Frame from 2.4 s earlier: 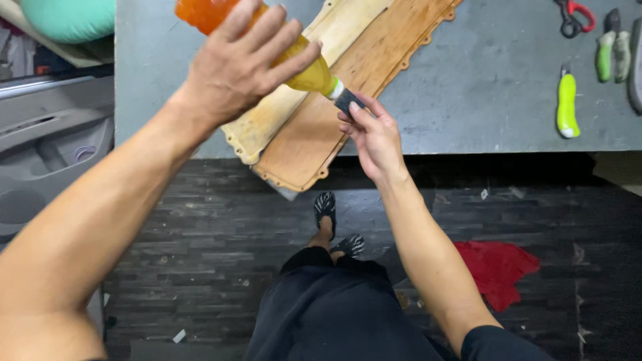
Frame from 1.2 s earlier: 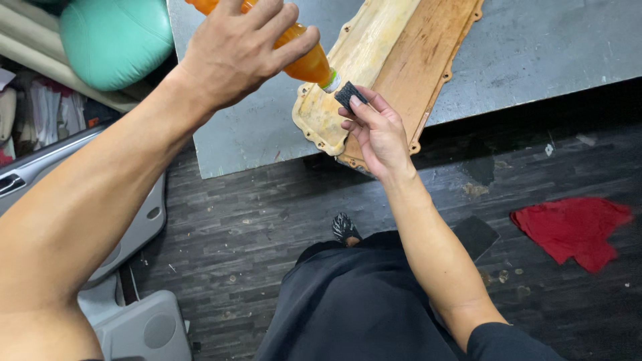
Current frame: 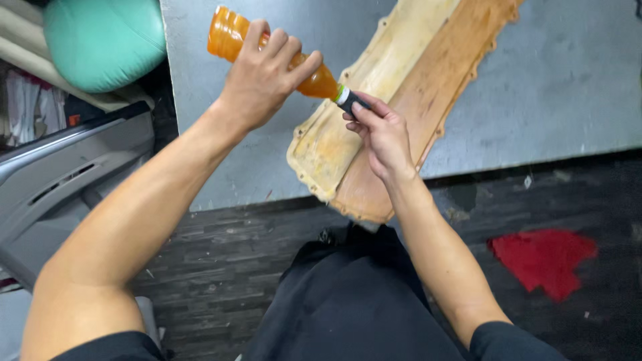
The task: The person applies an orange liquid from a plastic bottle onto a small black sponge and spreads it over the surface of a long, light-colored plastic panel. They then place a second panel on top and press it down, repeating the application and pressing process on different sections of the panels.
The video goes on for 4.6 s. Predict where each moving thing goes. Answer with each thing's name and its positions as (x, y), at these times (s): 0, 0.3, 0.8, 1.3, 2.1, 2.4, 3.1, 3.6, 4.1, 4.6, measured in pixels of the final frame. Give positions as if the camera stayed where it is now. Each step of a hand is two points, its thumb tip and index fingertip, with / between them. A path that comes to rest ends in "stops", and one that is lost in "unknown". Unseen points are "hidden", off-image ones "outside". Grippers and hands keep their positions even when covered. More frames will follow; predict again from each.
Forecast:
plastic bottle of orange liquid: (275, 60) (269, 89) (242, 145) (231, 151) stops
small black sponge: (352, 102) (335, 127) (419, 152) (414, 211) (407, 225) (410, 216) (424, 191) (401, 228) (358, 230) (335, 224)
left hand: (294, 72)/(311, 57) (282, 95)/(296, 74) (270, 136)/(233, 131) (348, 251)/(348, 242) (364, 242)/(371, 242) (362, 243)/(371, 243) (360, 248)/(365, 244) (359, 250)/(368, 245) (358, 261)/(375, 237) (355, 258)/(371, 235)
right hand: (354, 110)/(350, 97) (343, 129)/(337, 117) (433, 152)/(429, 140) (427, 219)/(428, 209) (425, 239)/(416, 229) (428, 235)/(417, 224) (443, 207)/(431, 196) (418, 248)/(406, 234) (370, 246)/(365, 230) (358, 243)/(352, 227)

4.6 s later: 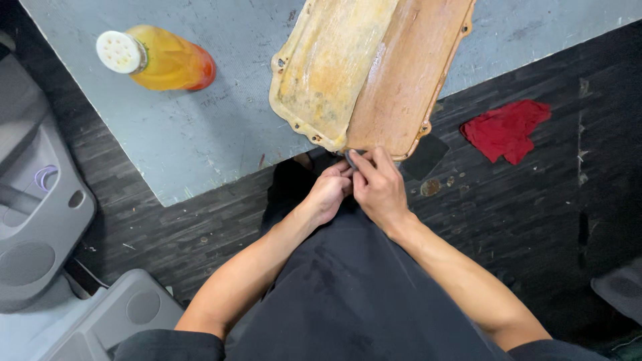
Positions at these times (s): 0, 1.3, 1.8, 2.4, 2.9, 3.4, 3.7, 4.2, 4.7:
plastic bottle of orange liquid: (160, 58) (160, 58) (160, 58) (107, 14) outside stops
small black sponge: (352, 158) (376, 115) (93, 106) (62, 16) outside hidden hidden hidden hidden
long grey cover panel with cream underside: (341, 50) (341, 50) (341, 50) (341, 50) outside outside outside outside outside
long brown base panel: (413, 55) (413, 55) (413, 55) (413, 55) outside outside outside outside hidden
left hand: (352, 188)/(365, 159) (320, 175)/(321, 139) (249, 141)/(196, 119) (152, 29)/(87, 25) outside outside outside outside (282, 102)/(278, 82)
right hand: (364, 173)/(356, 156) (395, 110)/(376, 98) (201, 91)/(98, 70) outside outside outside outside outside outside

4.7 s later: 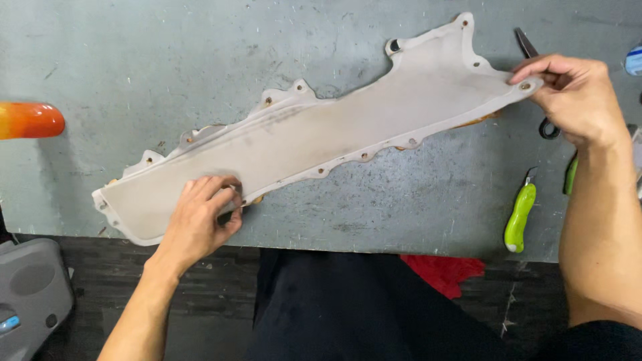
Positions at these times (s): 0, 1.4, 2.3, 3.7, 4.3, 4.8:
long grey cover panel with cream underside: (316, 138) (321, 161) (314, 154) (322, 147) stops
left hand: (234, 217)/(234, 204) (460, 179)/(441, 122) (466, 175)/(436, 129) (426, 184)/(437, 143) (424, 181)/(436, 140) (426, 176)/(436, 134)
right hand: (519, 89)/(513, 83) (509, 110)/(494, 112) (506, 110)/(493, 115) (442, 108)/(457, 70) (440, 94)/(441, 67) (489, 69)/(478, 49)

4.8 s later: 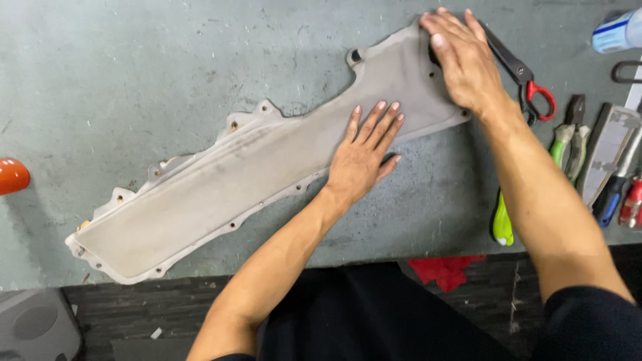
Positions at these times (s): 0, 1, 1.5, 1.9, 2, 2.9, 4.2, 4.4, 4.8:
left hand: (400, 159)/(401, 116) (414, 115)/(405, 38) (418, 108)/(412, 40) (422, 108)/(437, 60) (418, 127)/(430, 83) (408, 121)/(391, 80) (146, 267)/(126, 265) (148, 271)/(126, 270) (144, 270)/(134, 268)
right hand: (437, 44)/(426, 25) (433, 105)/(426, 73) (439, 103)/(425, 77) (468, 121)/(454, 95) (465, 116)/(452, 91) (436, 114)/(439, 67) (269, 198)/(262, 157) (212, 237)/(193, 200) (170, 282)/(141, 256)

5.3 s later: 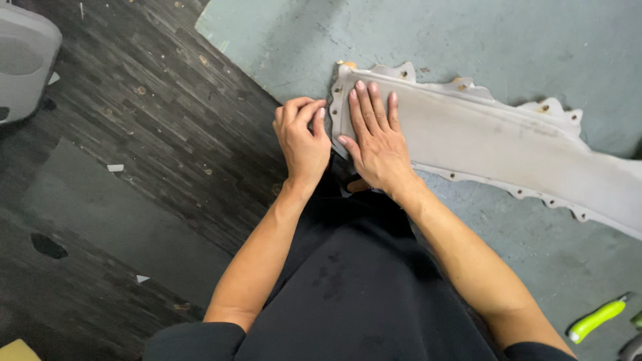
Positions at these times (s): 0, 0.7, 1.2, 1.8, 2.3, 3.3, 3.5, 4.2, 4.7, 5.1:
left hand: (325, 112)/(325, 104) (332, 107)/(348, 78) (339, 102)/(346, 68) (391, 97)/(402, 67) (399, 103)/(427, 72) (429, 136)/(460, 97) (435, 132)/(459, 93) (437, 136)/(464, 103) (391, 159)/(419, 133) (391, 156)/(417, 130)
right hand: (341, 140)/(355, 95) (338, 146)/(340, 103) (369, 143)/(383, 101) (409, 145)/(432, 108) (452, 97)/(471, 66) (463, 121)/(473, 99) (461, 119)/(477, 96) (435, 144)/(462, 113) (429, 160)/(467, 136) (500, 160)/(529, 145)

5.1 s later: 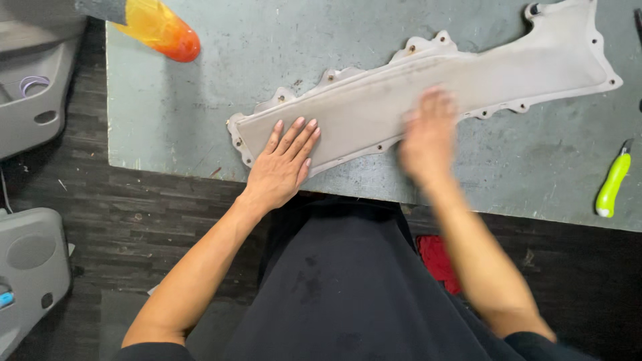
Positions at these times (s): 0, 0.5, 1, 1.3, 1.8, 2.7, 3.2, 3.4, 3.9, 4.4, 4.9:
left hand: (308, 165)/(314, 132) (299, 165)/(296, 125) (298, 165)/(290, 119) (298, 175)/(290, 123) (298, 176)/(292, 163) (272, 163)/(257, 165) (244, 157)/(232, 135) (241, 156)/(234, 132) (238, 158)/(238, 132) (261, 145)/(252, 122) (294, 145)/(286, 111)
right hand: (406, 114)/(424, 86) (437, 113)/(459, 82) (333, 152)/(342, 105) (328, 163)/(338, 104) (329, 159)/(337, 102) (289, 177)/(283, 135) (311, 151)/(303, 117) (279, 168)/(276, 130) (291, 152)/(287, 118) (376, 106)/(388, 79) (442, 90)/(460, 68)

